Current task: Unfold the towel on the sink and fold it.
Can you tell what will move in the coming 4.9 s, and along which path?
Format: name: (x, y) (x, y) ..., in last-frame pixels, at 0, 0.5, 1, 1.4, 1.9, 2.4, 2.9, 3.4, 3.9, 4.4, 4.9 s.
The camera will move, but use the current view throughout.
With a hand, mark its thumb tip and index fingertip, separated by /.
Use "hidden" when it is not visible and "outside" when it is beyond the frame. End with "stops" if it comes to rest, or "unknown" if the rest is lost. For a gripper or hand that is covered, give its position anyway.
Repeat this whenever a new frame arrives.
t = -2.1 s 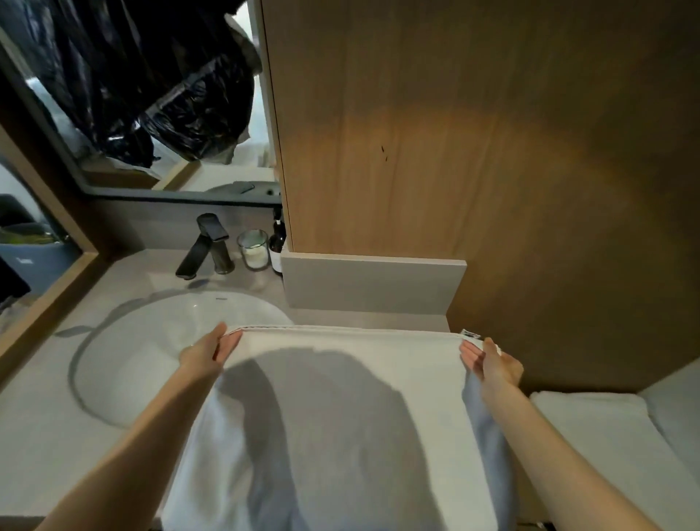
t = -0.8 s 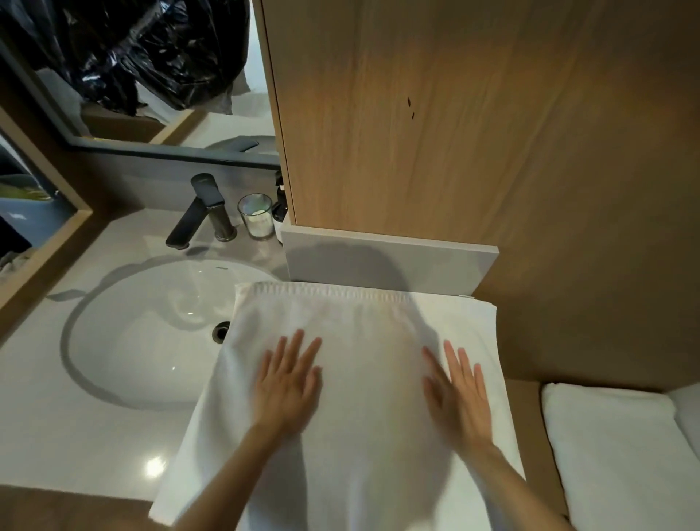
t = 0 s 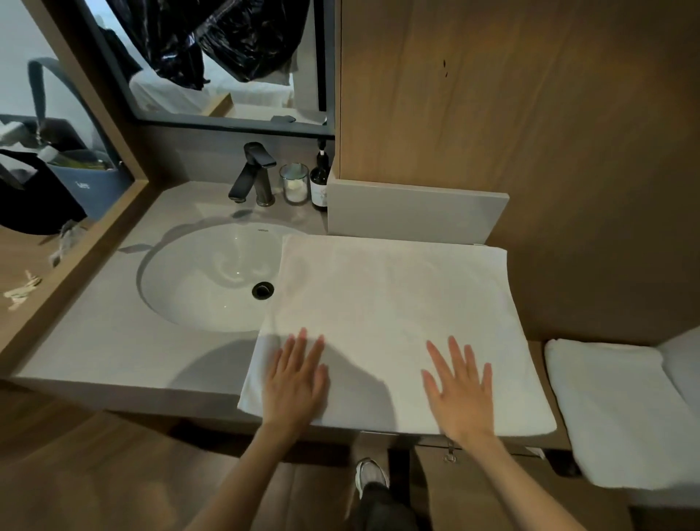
white towel: (394, 328) (391, 335) (391, 335) (391, 335) (391, 335) (391, 335) (376, 369) (380, 354) (380, 334) (384, 320) (380, 335)
left hand: (323, 364)/(319, 334) (250, 384)/(237, 378) (337, 367)/(334, 340) (366, 386)/(361, 355) (365, 448)/(354, 376) (300, 415)/(344, 377) (230, 439)/(286, 399) (223, 369)/(213, 375) (240, 304)/(237, 328) (251, 293)/(251, 300) (244, 326)/(241, 346)
right hand: (427, 372)/(433, 339) (434, 375)/(442, 342) (417, 376)/(416, 343) (474, 388)/(488, 357) (461, 441)/(461, 386) (499, 437)/(471, 386) (517, 471)/(496, 459) (548, 399)/(545, 389) (525, 332)/(522, 334) (524, 310)/(522, 310) (515, 337)/(516, 343)

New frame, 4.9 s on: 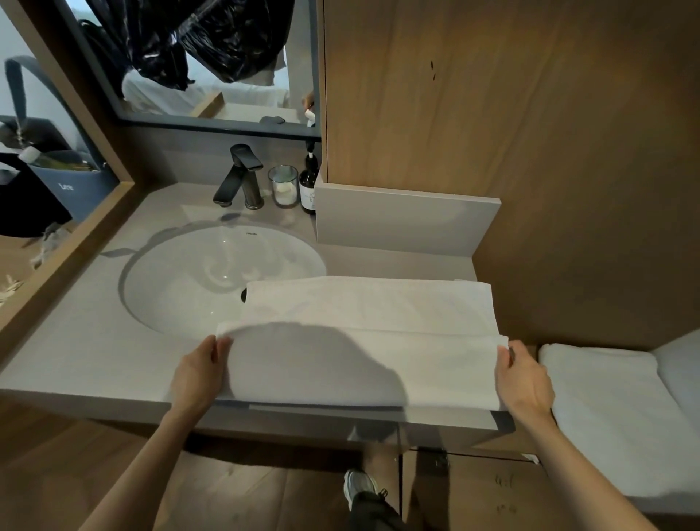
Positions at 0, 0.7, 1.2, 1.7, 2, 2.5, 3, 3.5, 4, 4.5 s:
white towel: (366, 345) (366, 345) (369, 351) (365, 359) (366, 371) (363, 360) (364, 337) stops
left hand: (226, 336)/(223, 356) (340, 355)/(335, 323) (290, 369)/(267, 334) (266, 429)/(278, 374) (237, 413)/(259, 394) (237, 345)/(224, 343) (257, 294)/(239, 293) (335, 313)/(336, 295) (315, 324)/(307, 297) (265, 312)/(229, 293)
right hand: (505, 347)/(507, 352) (375, 368)/(377, 338) (447, 378)/(450, 340) (445, 430)/(428, 378) (470, 430)/(448, 401) (492, 369)/(506, 357) (478, 313)/(484, 303) (396, 328)/(390, 304) (418, 331)/(425, 300) (430, 332)/(443, 301)

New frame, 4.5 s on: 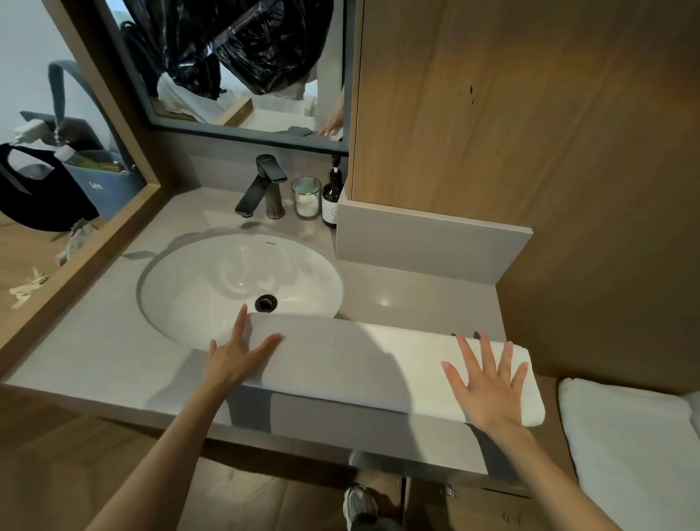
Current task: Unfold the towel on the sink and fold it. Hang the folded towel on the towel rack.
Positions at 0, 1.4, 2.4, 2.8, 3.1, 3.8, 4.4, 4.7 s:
white towel: (383, 366) (517, 359) hidden hidden hidden hidden hidden hidden
right hand: (449, 366)/(464, 332) (692, 176)/(674, 153) unknown

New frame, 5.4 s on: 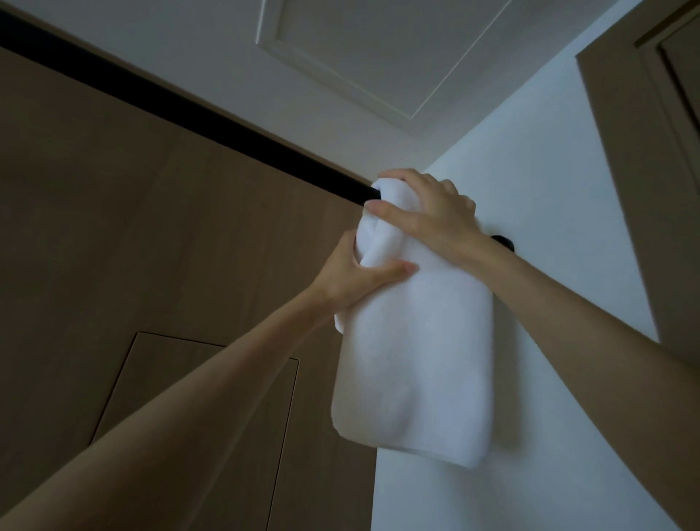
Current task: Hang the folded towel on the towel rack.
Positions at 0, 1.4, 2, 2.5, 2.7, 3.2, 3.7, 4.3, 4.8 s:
white towel: (418, 312) (435, 255) (439, 262) (437, 277) (451, 283) (464, 294) (470, 306) stops
left hand: (413, 263)/(376, 232) (372, 335)/(350, 278) (432, 353)/(401, 310) (444, 319)/(413, 267) (463, 335)/(428, 281) (438, 352)/(420, 316) (387, 432)/(378, 352) unknown
right hand: (370, 199)/(378, 180) (496, 284)/(475, 199) (402, 286)/(426, 215) (428, 263)/(436, 211) (437, 276)/(448, 224) (466, 312)/(476, 251) (499, 431)/(506, 335) unknown

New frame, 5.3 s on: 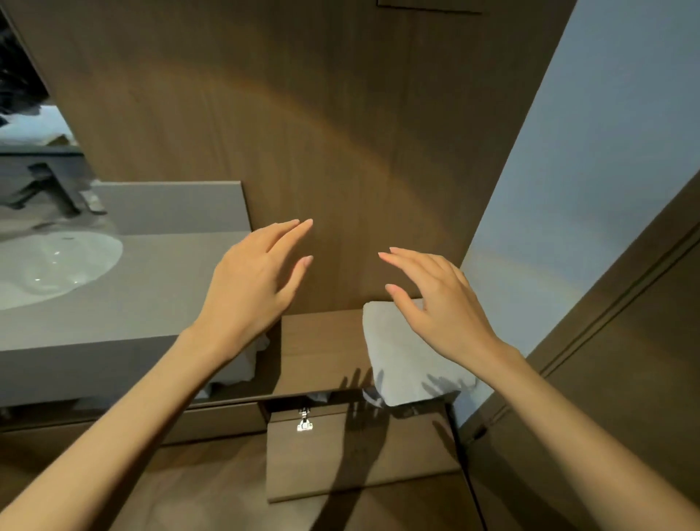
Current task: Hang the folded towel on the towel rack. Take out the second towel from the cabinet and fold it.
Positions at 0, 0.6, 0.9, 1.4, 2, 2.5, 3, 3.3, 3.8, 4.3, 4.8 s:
white towel: hidden (365, 396) (365, 396) (365, 396) (360, 399) (360, 422) (360, 417) (353, 430) (358, 433) (357, 432) (325, 419)
left hand: (308, 256)/(306, 218) (300, 350)/(303, 328) (311, 389)/(312, 370) (316, 390)/(317, 376) (315, 390)/(316, 377) (317, 393)/(317, 380) (333, 421)/(338, 404) (353, 418)/(344, 403) (357, 438)/(347, 423) (348, 448)/(352, 434) (319, 426)/(316, 416)
right hand: (390, 283)/(380, 253) (335, 369)/(336, 361) (343, 412)/(342, 405) (361, 415)/(361, 403) (358, 421)/(356, 412) (356, 434)/(358, 425) (364, 423)/(364, 416) (356, 459)/(351, 455) (372, 437)/(361, 431) (374, 428)/(369, 421) (343, 407)/(352, 405)

